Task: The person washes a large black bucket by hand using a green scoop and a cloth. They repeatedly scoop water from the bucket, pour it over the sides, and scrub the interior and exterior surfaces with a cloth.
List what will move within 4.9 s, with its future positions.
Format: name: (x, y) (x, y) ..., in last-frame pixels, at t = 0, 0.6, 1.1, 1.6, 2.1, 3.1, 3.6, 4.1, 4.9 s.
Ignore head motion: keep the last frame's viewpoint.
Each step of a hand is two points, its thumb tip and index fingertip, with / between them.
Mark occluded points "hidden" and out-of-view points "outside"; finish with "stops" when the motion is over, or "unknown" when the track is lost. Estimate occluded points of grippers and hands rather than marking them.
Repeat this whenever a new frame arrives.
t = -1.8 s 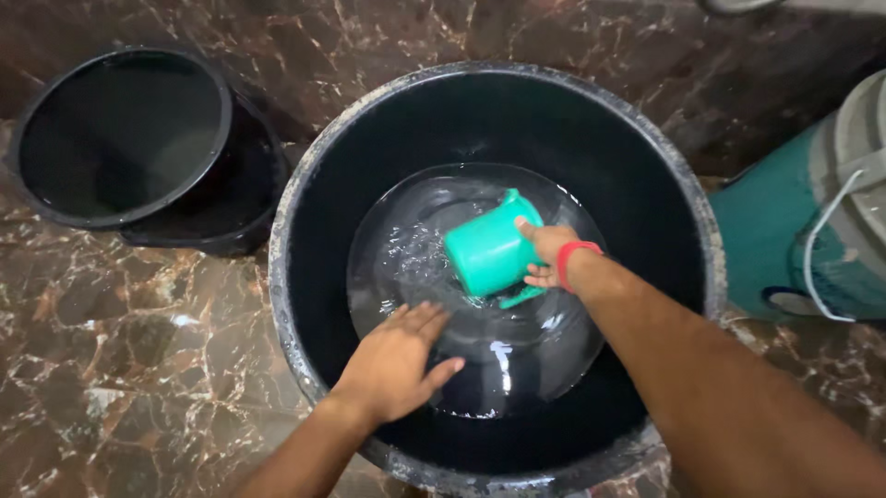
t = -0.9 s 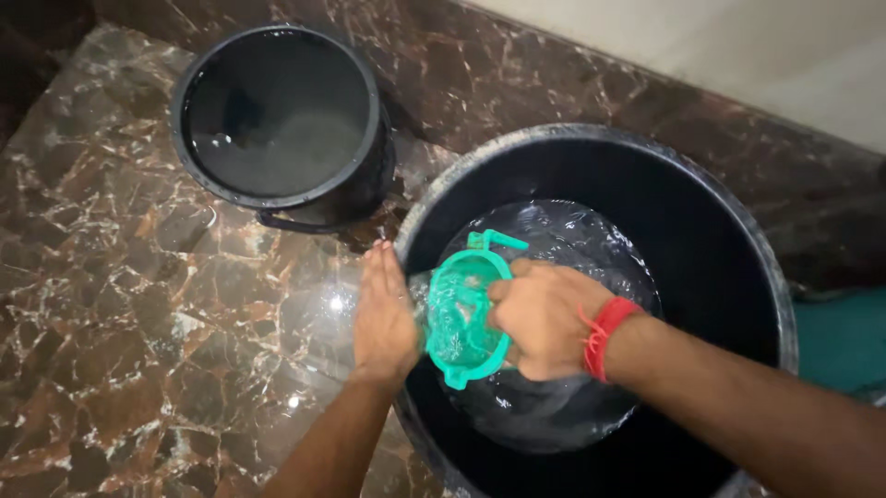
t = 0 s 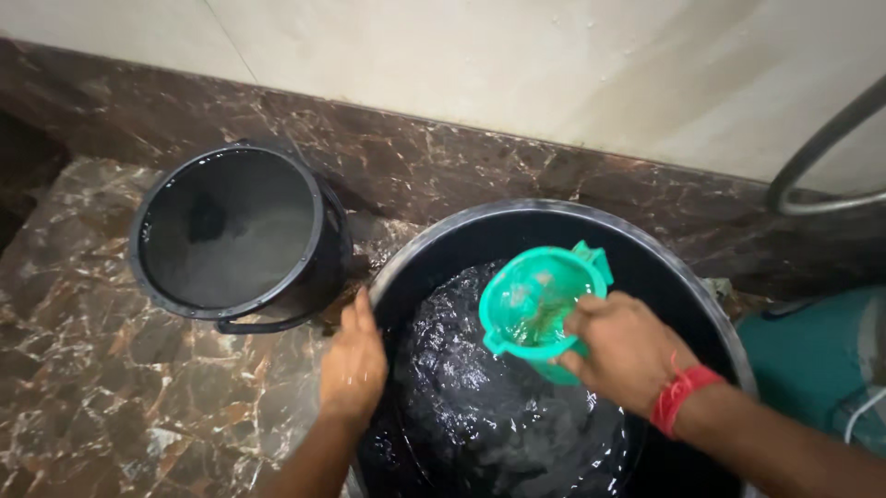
green plastic scoop mug: (544, 307) (434, 448) (432, 341) (702, 367) outside outside (551, 485) (573, 405) (534, 392)
left hand: (371, 330)/(356, 289) (354, 436)/(314, 391) (396, 313)/(389, 257) (574, 278)/(574, 228) (690, 439)/(741, 381) outside (405, 445)/(341, 395) (360, 320)/(325, 286) (335, 325)/(318, 298)
right hand: (565, 361)/(567, 333) outside/(490, 494) (453, 397)/(468, 380) (662, 332)/(685, 305) outside outside (542, 496)/(558, 457) (543, 394)/(571, 373) (388, 398)/(366, 409)

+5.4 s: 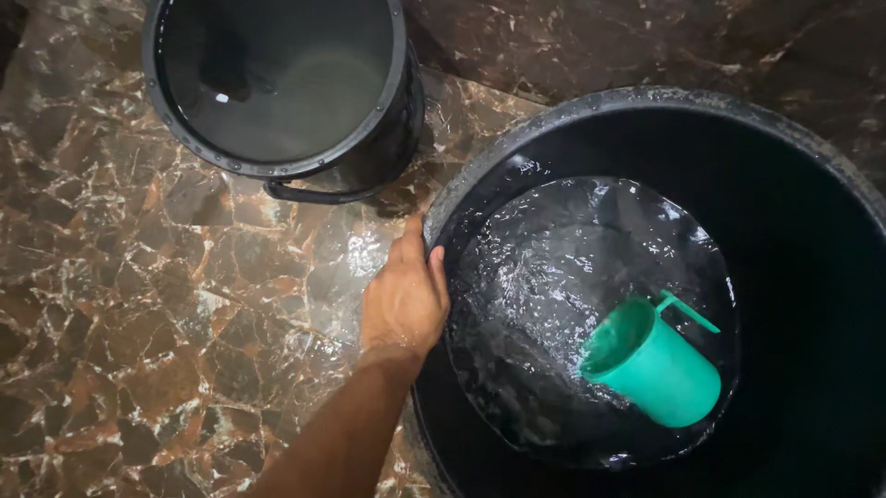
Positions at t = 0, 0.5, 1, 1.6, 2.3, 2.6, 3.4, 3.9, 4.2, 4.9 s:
green plastic scoop mug: (651, 364) (651, 364) (651, 364) (651, 364) (651, 364) (651, 364) (651, 364) (651, 364) (651, 364) (554, 397)
left hand: (437, 249)/(413, 212) (433, 246)/(406, 216) (440, 250)/(414, 222) (449, 267)/(422, 259) outside (460, 443)/(406, 440) (450, 247)/(419, 249) (443, 252)/(411, 256) stops
right hand: (476, 395)/(486, 390) (435, 346)/(437, 305) (635, 478)/(669, 434) (453, 384)/(463, 363) (738, 487)/(755, 426) (652, 488)/(680, 457) (434, 293)/(452, 268) (545, 484)/(546, 439) (603, 425)/(636, 409) (556, 405)/(607, 348)

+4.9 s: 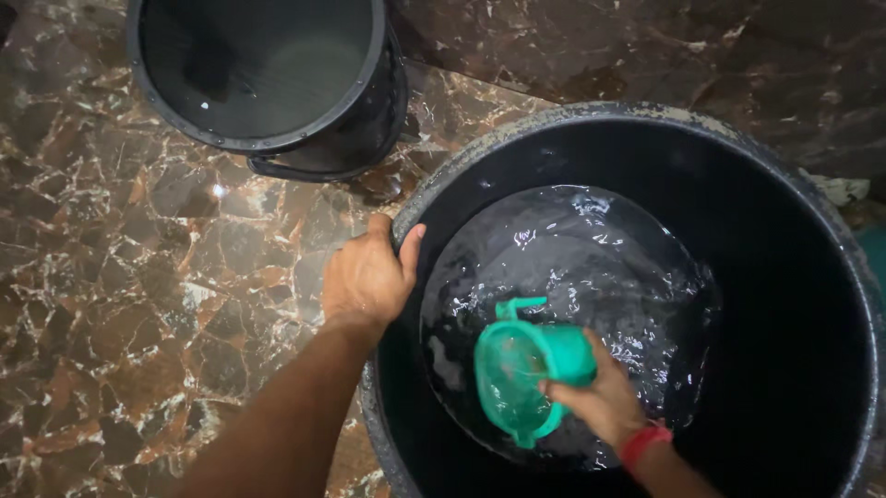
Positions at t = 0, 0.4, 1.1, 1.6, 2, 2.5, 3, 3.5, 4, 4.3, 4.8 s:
green plastic scoop mug: (532, 373) (490, 289) (722, 385) outside outside outside outside stops
left hand: (418, 226)/(384, 230) (405, 241)/(402, 183) (402, 244)/(407, 183) (409, 248)/(409, 196) (413, 250)/(412, 197) (425, 251)/(429, 196) (428, 251)/(432, 196) (420, 253)/(401, 191) (423, 275)/(418, 214) (411, 255)/(394, 193) (416, 259)/(400, 201)
right hand: (536, 383)/(588, 325) (502, 301)/(550, 252) (750, 403)/(732, 372) outside outside outside (809, 442)/(796, 443) (745, 368)/(695, 356) (401, 290)/(407, 220) (509, 167)/(527, 101) (577, 138)/(653, 104)

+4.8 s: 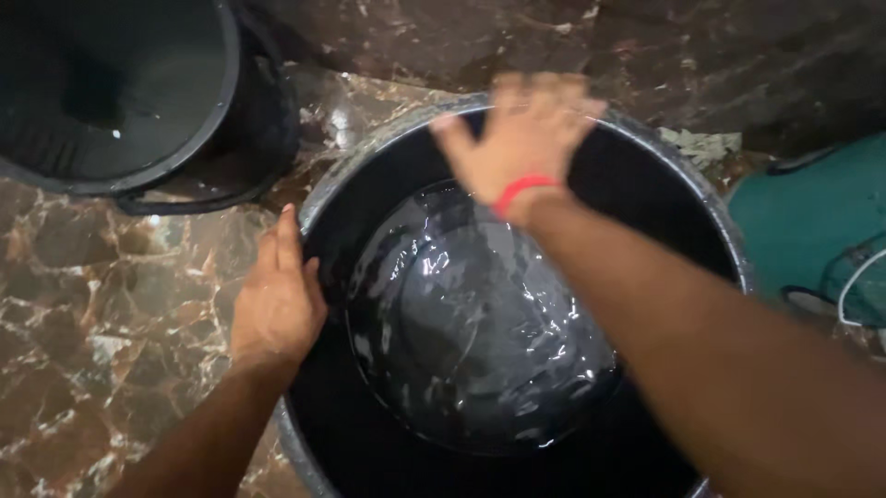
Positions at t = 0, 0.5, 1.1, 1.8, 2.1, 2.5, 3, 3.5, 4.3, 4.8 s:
multicolored cloth: hidden hidden hidden hidden hidden outside outside outside (450, 277) (460, 302)
left hand: (313, 263)/(284, 208) (319, 263)/(291, 208) (320, 268)/(292, 212) (487, 413)/(459, 350) outside/(547, 456) outside (514, 470)/(499, 449) outside (439, 285)/(413, 269) (403, 309)/(387, 280)
right hand: (443, 121)/(513, 78) (451, 363)/(452, 302) (490, 421)/(500, 392) (606, 487)/(606, 445) outside/(627, 480) outside (545, 479)/(548, 453) outside (460, 284)/(474, 248) (420, 345)/(437, 288)

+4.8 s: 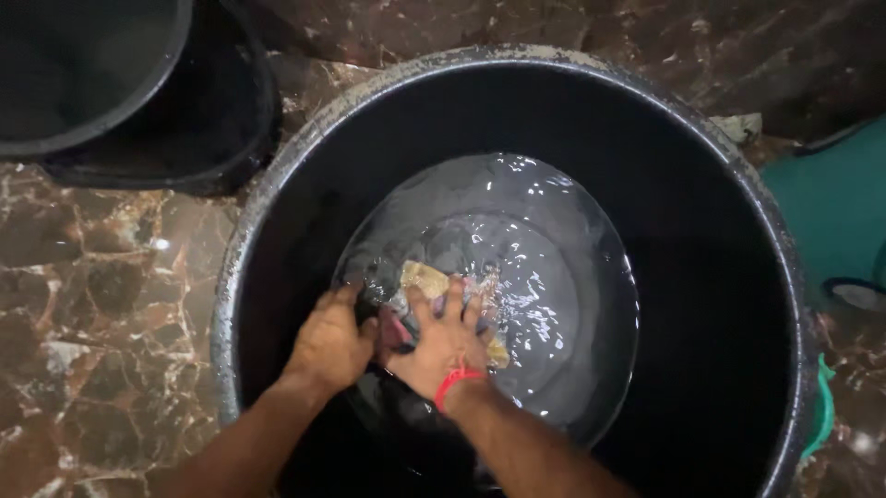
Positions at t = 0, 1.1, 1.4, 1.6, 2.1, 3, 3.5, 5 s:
multicolored cloth: (440, 311) (433, 355) (312, 237) (183, 131) (292, 127) (290, 98) (622, 124) (317, 24)
large black tub: (515, 311) (515, 311) (515, 311) (515, 311) (515, 311) (515, 311) (515, 311) (409, 260)
left hand: (373, 317)/(357, 281) (352, 316)/(339, 275) (214, 215)/(139, 127) (227, 220)/(209, 190) (228, 219)/(194, 184) (231, 221)/(193, 191) (225, 224)/(190, 194) (260, 109)/(209, 103)
right hand: (388, 363)/(414, 293) (437, 334)/(445, 316) (292, 246)/(310, 179) (124, 177)/(127, 111) (258, 105)/(268, 90) (247, 83)/(283, 68) (604, 87)/(641, 90) outside/(328, 15)

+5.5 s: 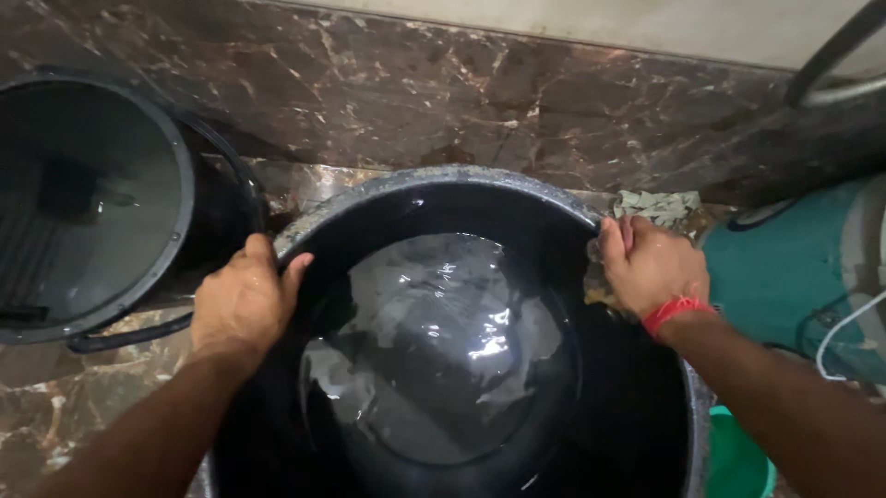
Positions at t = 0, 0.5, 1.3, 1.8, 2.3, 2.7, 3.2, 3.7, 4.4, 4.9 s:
multicolored cloth: (609, 260) (501, 133) (400, 135) (580, 203) (573, 225) (469, 186) (433, 193) (526, 214) (559, 245) (423, 163)
large black tub: (457, 373) (467, 337) (460, 335) (469, 361) (486, 396) (495, 356) (487, 338) (469, 385) (427, 379) (394, 311)
left hand: (305, 257)/(261, 262) (285, 260)/(243, 273) (272, 265)/(233, 285) (247, 338)/(208, 366) unknown
right hand: (605, 218)/(619, 234) (492, 120)/(509, 133) (383, 143)/(406, 135) (565, 190)/(593, 173) (554, 211)/(585, 200) (457, 194)/(479, 178) (450, 207)/(440, 174) (530, 241)/(540, 192) (546, 257)/(568, 225) (436, 176)/(427, 140)

